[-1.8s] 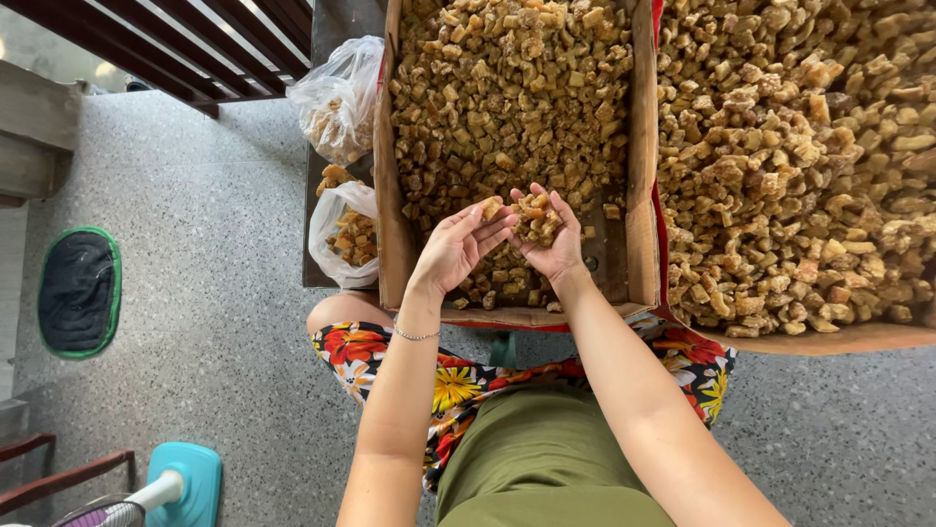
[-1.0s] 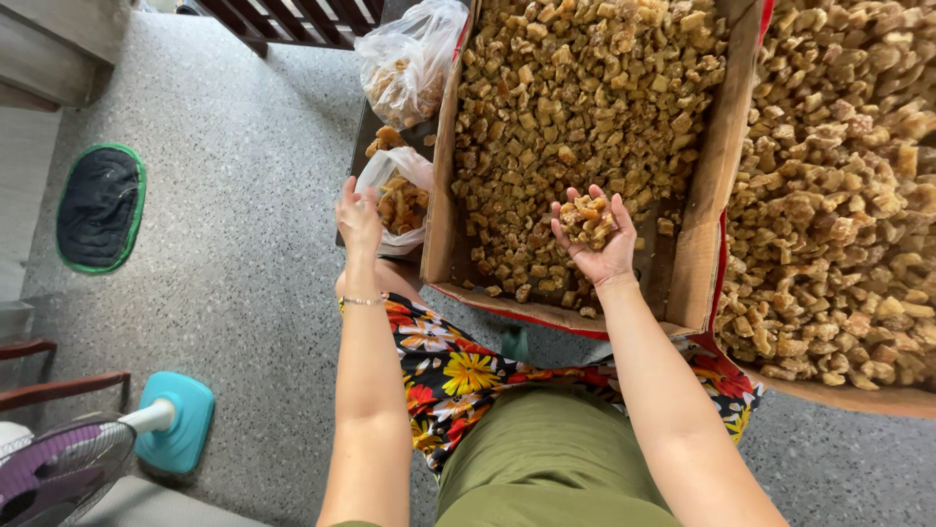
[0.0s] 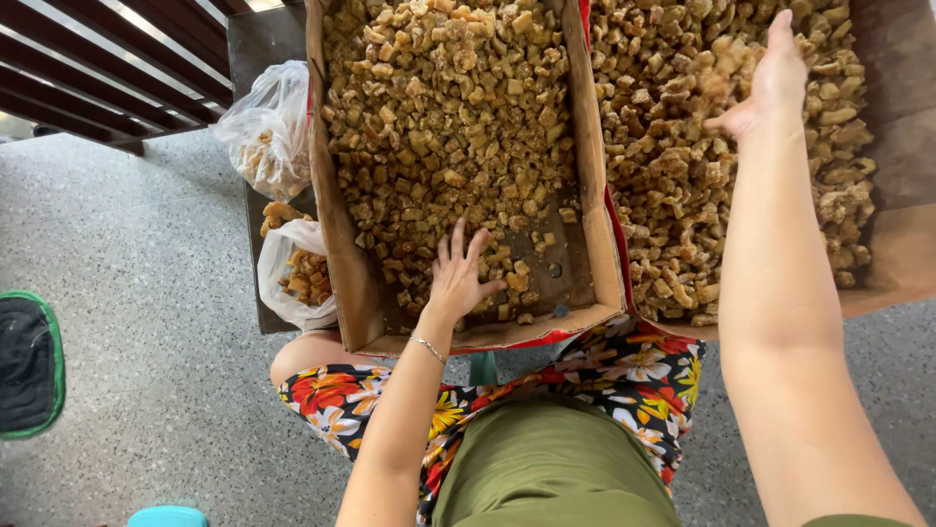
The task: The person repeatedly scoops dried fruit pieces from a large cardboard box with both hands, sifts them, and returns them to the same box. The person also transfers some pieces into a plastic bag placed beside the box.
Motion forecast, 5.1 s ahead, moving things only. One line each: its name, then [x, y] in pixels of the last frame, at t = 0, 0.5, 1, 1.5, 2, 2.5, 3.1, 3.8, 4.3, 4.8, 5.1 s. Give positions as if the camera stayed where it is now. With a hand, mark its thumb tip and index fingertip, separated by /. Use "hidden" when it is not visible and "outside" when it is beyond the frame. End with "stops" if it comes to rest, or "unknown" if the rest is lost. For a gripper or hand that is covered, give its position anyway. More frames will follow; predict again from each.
left hand: [503, 286]/[484, 230] [471, 267]/[472, 242] [472, 226]/[478, 194] [526, 285]/[540, 248] [465, 244]/[462, 236] [477, 215]/[486, 209] [492, 231]/[487, 216] [452, 208]/[454, 213] [442, 241]/[445, 216] [433, 286]/[436, 255] [430, 291]/[434, 276]
right hand: [794, 17]/[781, 34] [526, 191]/[523, 194] [520, 203]/[486, 205] [550, 200]/[509, 190] [554, 204]/[501, 200] [536, 207]/[480, 206] [505, 211]/[467, 234] [493, 219]/[479, 221] [517, 209]/[496, 211] [533, 204]/[501, 206] [527, 201]/[502, 205]

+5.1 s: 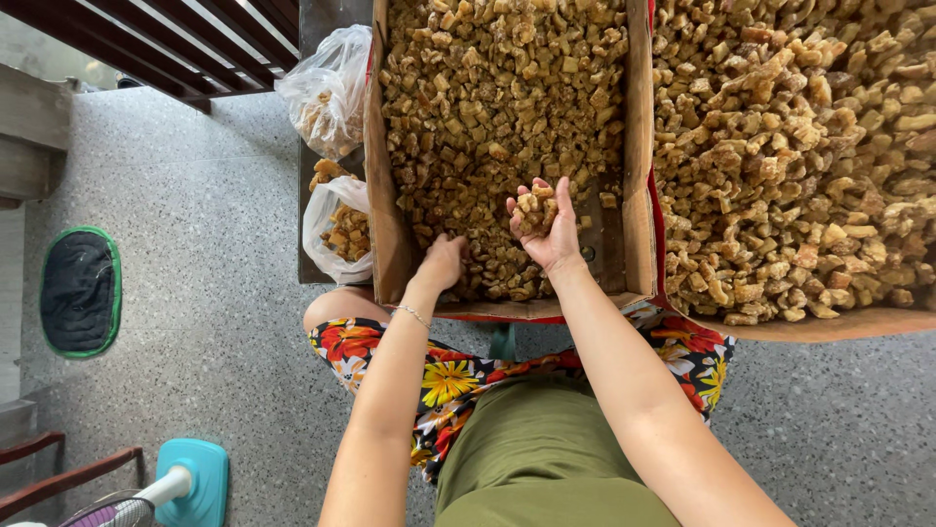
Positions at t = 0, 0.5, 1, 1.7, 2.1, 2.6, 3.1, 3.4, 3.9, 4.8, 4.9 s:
handful of dried fruit pieces: [535, 209] [534, 215] [537, 208] [772, 76] hidden hidden hidden hidden hidden hidden hidden
left hand: [457, 262]/[462, 249] [522, 229]/[538, 203] [447, 227]/[451, 210] [457, 227]/[460, 213] [434, 155]/[433, 142] [433, 10]/outside [464, 103]/[466, 60] [474, 159]/[492, 127] outside [472, 195]/[468, 149] [468, 207]/[473, 163]
right hand: [564, 178]/[539, 180] [566, 182]/[524, 175] [557, 177]/[541, 183] [819, 14]/[823, 41] [647, 39]/[645, 33] [522, 10]/outside [489, 104]/[506, 62] [522, 164]/[506, 130] outside [488, 219]/[484, 162] [502, 233]/[485, 180]

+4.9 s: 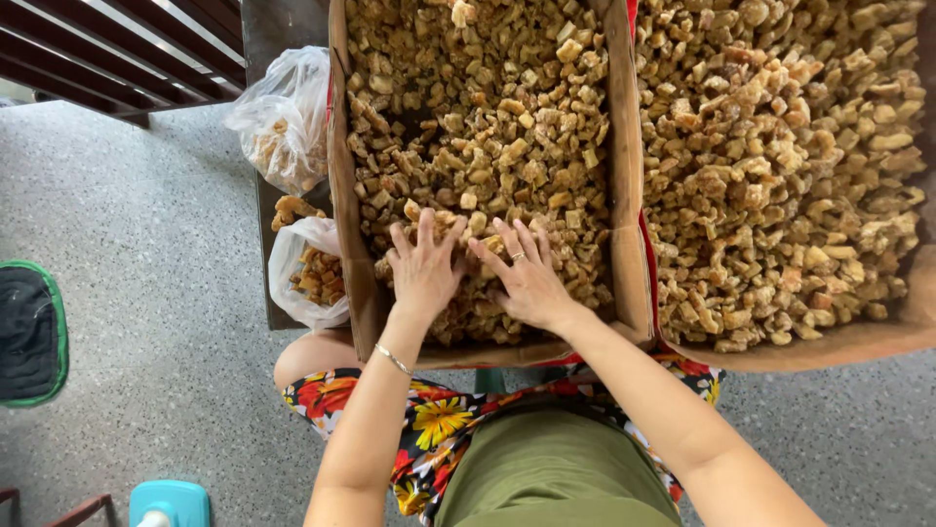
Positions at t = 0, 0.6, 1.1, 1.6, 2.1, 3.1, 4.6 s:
left hand: [455, 264]/[459, 218] [494, 327]/[511, 306] [549, 280]/[543, 242] [501, 263]/[485, 223] [473, 253]/[471, 233] [474, 293]/[462, 252] [508, 263]/[516, 232]
right hand: [494, 291]/[474, 240] [546, 253]/[543, 229] [582, 220]/[568, 230] [572, 209]/[565, 230] [562, 218]/[533, 221] [557, 230]/[511, 224] [548, 228]/[503, 229]

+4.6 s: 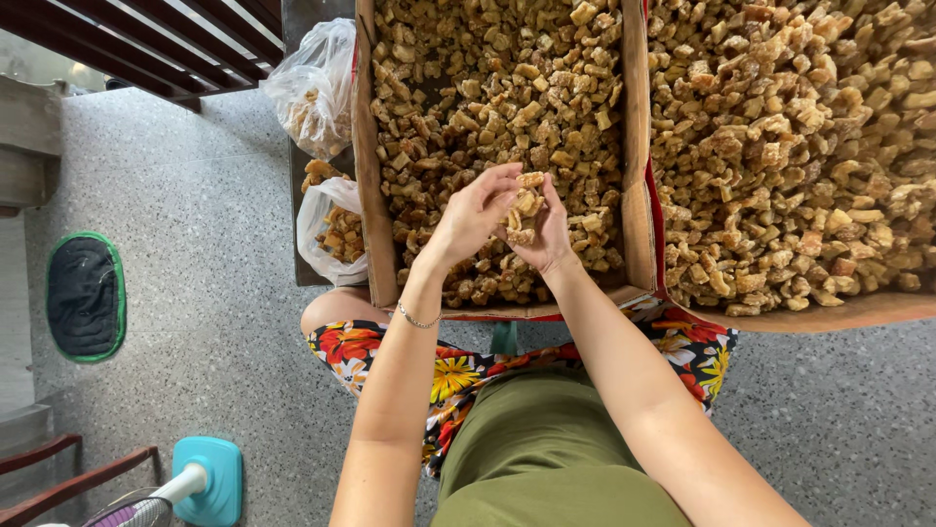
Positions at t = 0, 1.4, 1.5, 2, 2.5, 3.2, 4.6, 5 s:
handful of dried fruit pieces: [525, 208] [535, 213] [534, 214] [537, 211] [621, 166] hidden hidden hidden
left hand: [506, 197]/[514, 169] [498, 184]/[513, 202] [492, 180]/[516, 206] [501, 204]/[508, 187] [502, 254]/[480, 208] [553, 238]/[543, 180] [527, 190]/[517, 161] [488, 197]/[491, 166]
right hand: [550, 173]/[507, 176] [558, 181]/[527, 171] [555, 181]/[522, 172] [559, 179]/[528, 171] [666, 131]/[633, 133] [725, 91]/[695, 102] [581, 172]/[525, 171] [581, 172]/[532, 169]

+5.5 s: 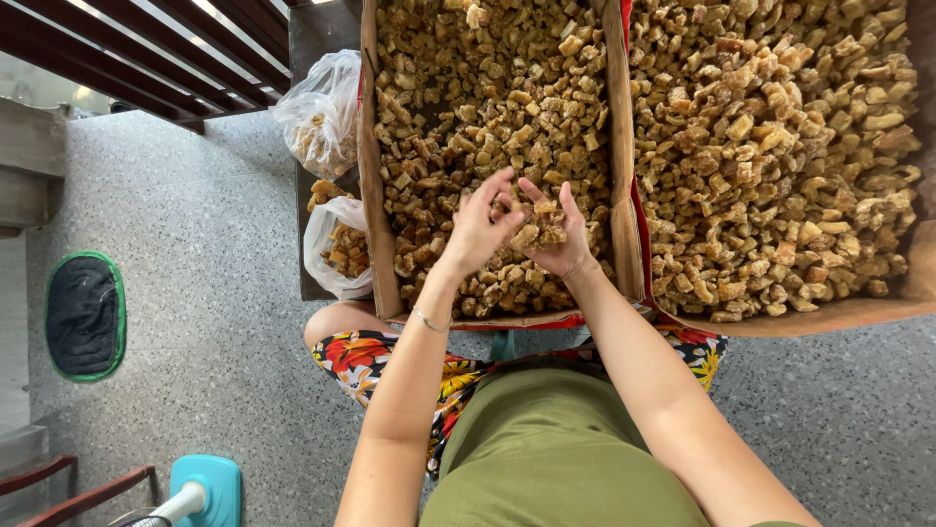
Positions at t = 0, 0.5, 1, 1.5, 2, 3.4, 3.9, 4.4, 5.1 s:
left hand: [522, 213]/[510, 173] [495, 212]/[501, 194] [543, 245]/[542, 225] [530, 218]/[532, 193] [522, 223]/[524, 209] [504, 236]/[492, 208] [512, 174]/[524, 193] [525, 193]/[519, 195] [531, 180]/[551, 202]
right hand: [571, 183]/[522, 183] [578, 180]/[520, 178] [580, 183]/[528, 172] [581, 181]/[527, 175] [561, 185]/[514, 187] [586, 153]/[575, 153] [557, 186]/[515, 186] [575, 179]/[519, 179] [581, 175]/[521, 184]

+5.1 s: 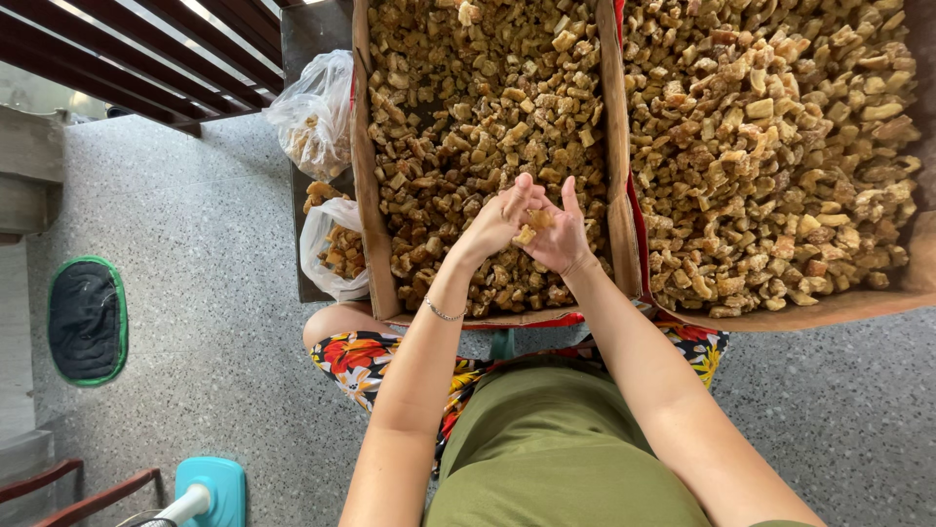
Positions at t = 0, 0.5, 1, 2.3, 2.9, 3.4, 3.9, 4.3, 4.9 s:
handful of dried fruit pieces: [534, 224] [543, 213] [552, 207] [525, 221] [527, 230] [537, 214] stops
left hand: [525, 179]/[546, 201] [492, 174]/[489, 167] [486, 225]/[491, 196] [507, 208]/[504, 189] [515, 221]/[510, 204] [503, 192]/[506, 185] [506, 213]/[508, 171] [501, 206]/[505, 176] [503, 215]/[510, 171]
right hand: [576, 174]/[517, 183] [575, 173]/[531, 177] [577, 178]/[550, 171] [532, 193]/[514, 195] [519, 204]/[510, 206] [555, 184]/[531, 177] [558, 183]/[529, 176] [568, 177]/[522, 177] [565, 181]/[533, 179]

